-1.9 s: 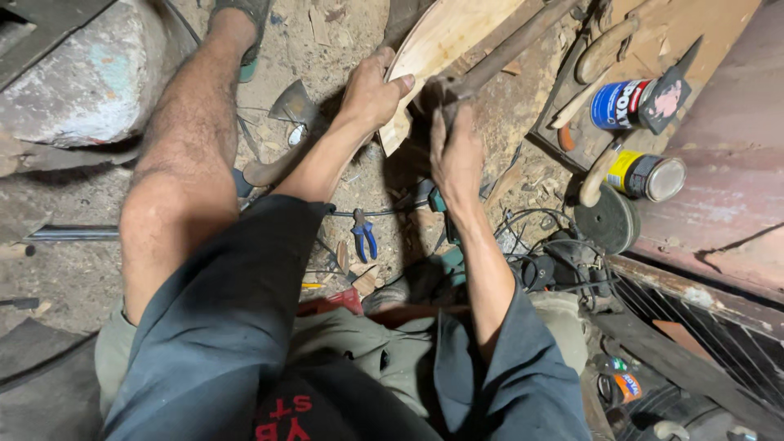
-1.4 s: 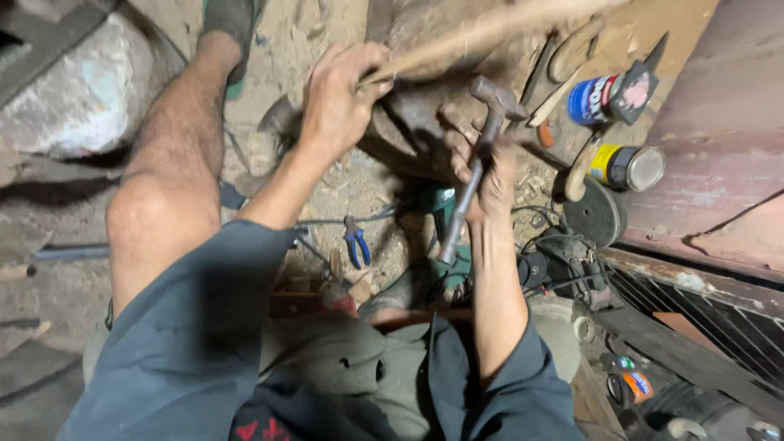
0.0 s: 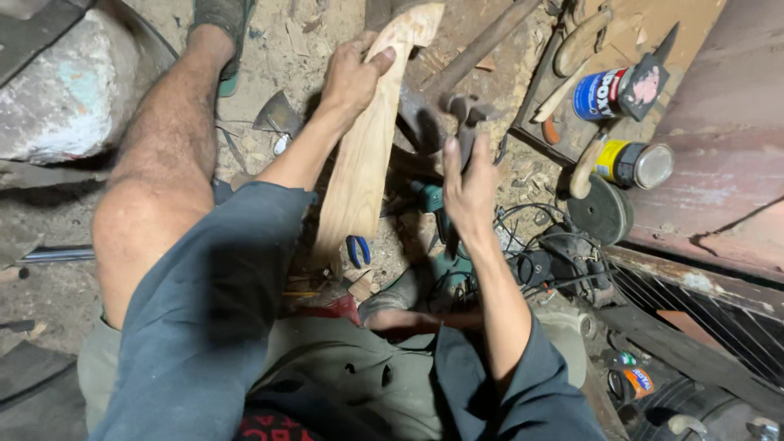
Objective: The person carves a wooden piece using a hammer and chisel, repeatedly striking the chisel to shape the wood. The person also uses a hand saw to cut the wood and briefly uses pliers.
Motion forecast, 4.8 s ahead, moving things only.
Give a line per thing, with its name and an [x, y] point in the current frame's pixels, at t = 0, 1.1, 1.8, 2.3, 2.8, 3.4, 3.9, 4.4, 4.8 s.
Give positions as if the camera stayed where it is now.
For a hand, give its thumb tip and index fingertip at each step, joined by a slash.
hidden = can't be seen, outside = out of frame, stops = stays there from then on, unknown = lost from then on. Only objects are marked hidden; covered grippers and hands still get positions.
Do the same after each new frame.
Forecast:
pale carved wooden sheath: [365, 145] [373, 144] [368, 139] [369, 139] [370, 135] [372, 142] [365, 115] [340, 125] [362, 124]
metal-handled hammer: [464, 153] [435, 117] [427, 130] [443, 122] [433, 124] [432, 127] [437, 144] [404, 179] [400, 179]
left hand: [391, 52]/[376, 32] [395, 54]/[376, 37] [405, 58]/[397, 40] [402, 56]/[396, 33] [403, 55]/[397, 38] [399, 55]/[393, 34] [372, 29]/[384, 21] [338, 40]/[368, 54] [349, 32]/[386, 37]
right hand: [449, 140]/[457, 141] [424, 107]/[436, 105] [417, 112]/[427, 102] [432, 111]/[435, 112] [423, 113]/[431, 109] [420, 110]/[427, 107] [434, 118]/[430, 132] [397, 150]/[391, 138] [380, 172]/[387, 159]

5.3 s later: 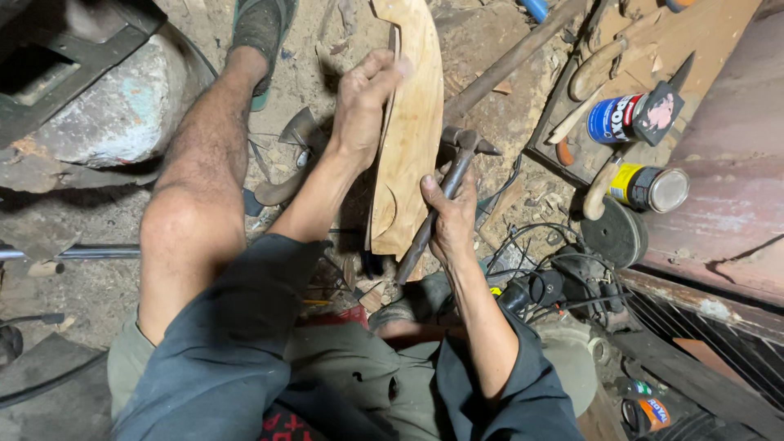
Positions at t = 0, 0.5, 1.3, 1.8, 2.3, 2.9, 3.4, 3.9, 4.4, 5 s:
pale carved wooden sheath: [412, 129] [424, 130] [432, 136] [440, 117] [414, 116] [410, 123] [410, 125] [410, 121] [409, 123] [431, 107]
metal-handled hammer: [446, 194] [453, 195] [457, 193] [464, 174] [466, 159] [456, 157] [453, 156] [452, 154] [464, 152] [483, 154]
left hand: [406, 69]/[409, 68] [420, 94]/[430, 73] [422, 93]/[433, 93] [438, 134]/[423, 95] [420, 108]/[387, 74] [421, 108]/[385, 71] [419, 109]/[386, 74] [419, 107]/[388, 72] [418, 108]/[385, 74] [413, 109]/[443, 118]
right hand: [424, 181]/[443, 167] [432, 182]/[449, 178] [444, 174]/[452, 171] [451, 159]/[459, 146] [460, 149]/[465, 148] [446, 142]/[456, 140] [444, 144]/[454, 147] [440, 146]/[453, 142] [454, 142]/[463, 149] [465, 149]/[464, 143]

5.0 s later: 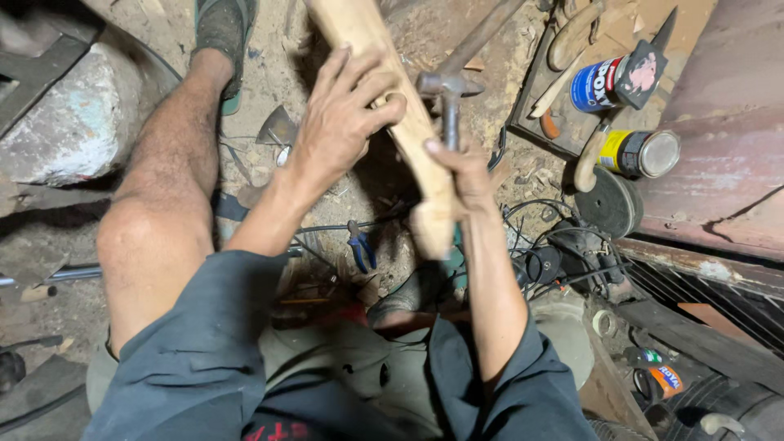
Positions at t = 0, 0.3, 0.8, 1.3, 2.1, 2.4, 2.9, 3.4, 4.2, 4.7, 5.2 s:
pale carved wooden sheath: [390, 92] [369, 67] [381, 70] [380, 65] stops
metal-handled hammer: [450, 135] [424, 145] [431, 134] [427, 136] [427, 139] [418, 136] [419, 132] [419, 134] [420, 137] [430, 137] [432, 147]
left hand: [371, 96]/[401, 102] [385, 83]/[335, 48] [379, 80]/[344, 37] [378, 80]/[342, 40] [376, 83]/[360, 52] [375, 84]/[349, 48] [377, 78]/[345, 38] [375, 85]/[361, 53] [377, 78]/[347, 39] [369, 76]/[334, 44] [363, 50]/[356, 42]
right hand: [429, 132]/[430, 126] [398, 140]/[412, 125] [419, 125]/[429, 127] [413, 126]/[422, 122] [410, 132]/[422, 126] [411, 128]/[421, 128] [411, 127]/[422, 124] [411, 126]/[423, 126] [410, 127]/[422, 126] [414, 128]/[424, 135] [404, 138]/[418, 121]

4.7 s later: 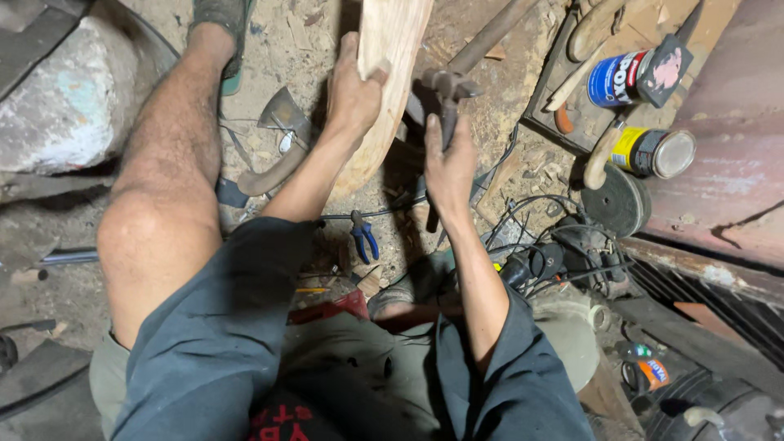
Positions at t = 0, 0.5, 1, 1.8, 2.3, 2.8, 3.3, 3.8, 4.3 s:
pale carved wooden sheath: [393, 47] [401, 48] [395, 32] [390, 25] [389, 23] [391, 18] [390, 15] [432, 154] [377, 134]
metal-handled hammer: [447, 132] [450, 143] [456, 131] [429, 124] [440, 119] [443, 117] [444, 118] [489, 123] [446, 146]
left hand: [385, 64]/[349, 28] [382, 37]/[374, 28] [404, 73]/[393, 41] [398, 41]/[376, 15] [399, 38]/[377, 9] [400, 36]/[385, 11] [403, 35]/[383, 3] [404, 97]/[426, 81] [400, 66]/[386, 39]
right hand: [431, 122]/[440, 130] [422, 134]/[436, 116] [431, 122]/[466, 94] [424, 115]/[434, 111] [427, 112]/[435, 111] [430, 107]/[438, 104] [432, 108]/[435, 104] [471, 140]/[459, 122] [427, 143]/[435, 131]

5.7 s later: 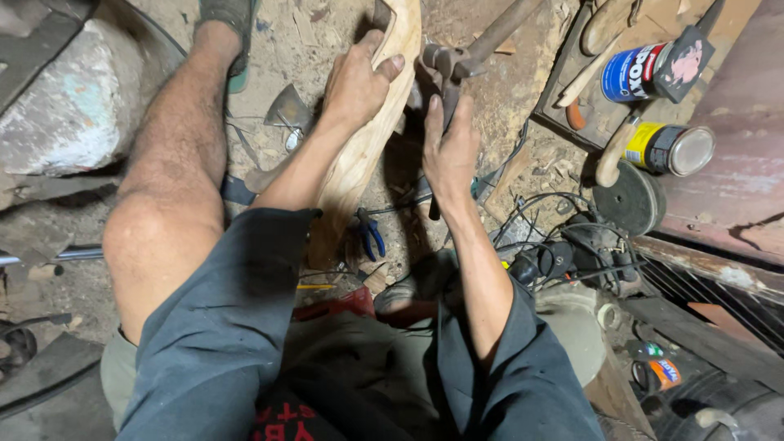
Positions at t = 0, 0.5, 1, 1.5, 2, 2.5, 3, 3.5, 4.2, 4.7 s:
pale carved wooden sheath: [370, 132] [372, 135] [358, 153] [387, 135] [401, 132] [424, 109] [416, 133] [403, 60] [400, 51] [399, 45]
metal-handled hammer: [447, 113] [446, 118] [460, 120] [434, 142] [453, 137] [469, 131] [477, 117] [442, 143] [453, 120] [439, 116]
left hand: [397, 64]/[383, 38] [401, 61]/[380, 32] [388, 105]/[371, 88] [378, 66]/[372, 46] [389, 67]/[407, 66] [398, 102]/[406, 100] [398, 136]/[411, 109] [402, 102]/[371, 79] [392, 59]/[358, 37] [391, 59]/[357, 35]
right hand: [433, 105]/[441, 103] [434, 108]/[435, 114] [452, 106]/[455, 104] [407, 138]/[427, 112] [426, 130]/[446, 116] [449, 118]/[461, 104] [450, 130]/[473, 105] [422, 126]/[435, 113] [441, 107]/[451, 92] [428, 108]/[433, 107]

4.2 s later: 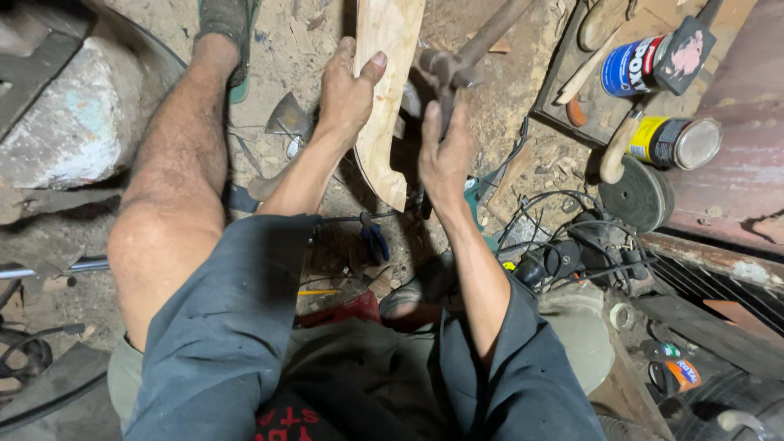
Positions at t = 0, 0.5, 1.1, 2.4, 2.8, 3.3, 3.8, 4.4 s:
pale carved wooden sheath: [390, 49] [388, 43] [387, 44] [397, 76] [389, 78] [394, 73] [393, 68] [386, 65]
metal-handled hammer: [443, 116] [430, 113] [439, 115] [435, 151] [453, 121] [434, 127] [438, 126] [439, 111]
left hand: [382, 58]/[347, 37] [380, 57]/[346, 35] [379, 58]/[349, 36] [418, 71]/[372, 26] [391, 68]/[359, 29] [387, 70]/[364, 43] [390, 70]/[362, 36] [385, 58]/[359, 16]
right hand: [431, 104]/[441, 88] [418, 105]/[424, 104] [426, 106]/[435, 101] [400, 159]/[422, 116] [440, 117]/[443, 113] [422, 116]/[429, 112] [425, 115]/[433, 110] [427, 109]/[454, 83]

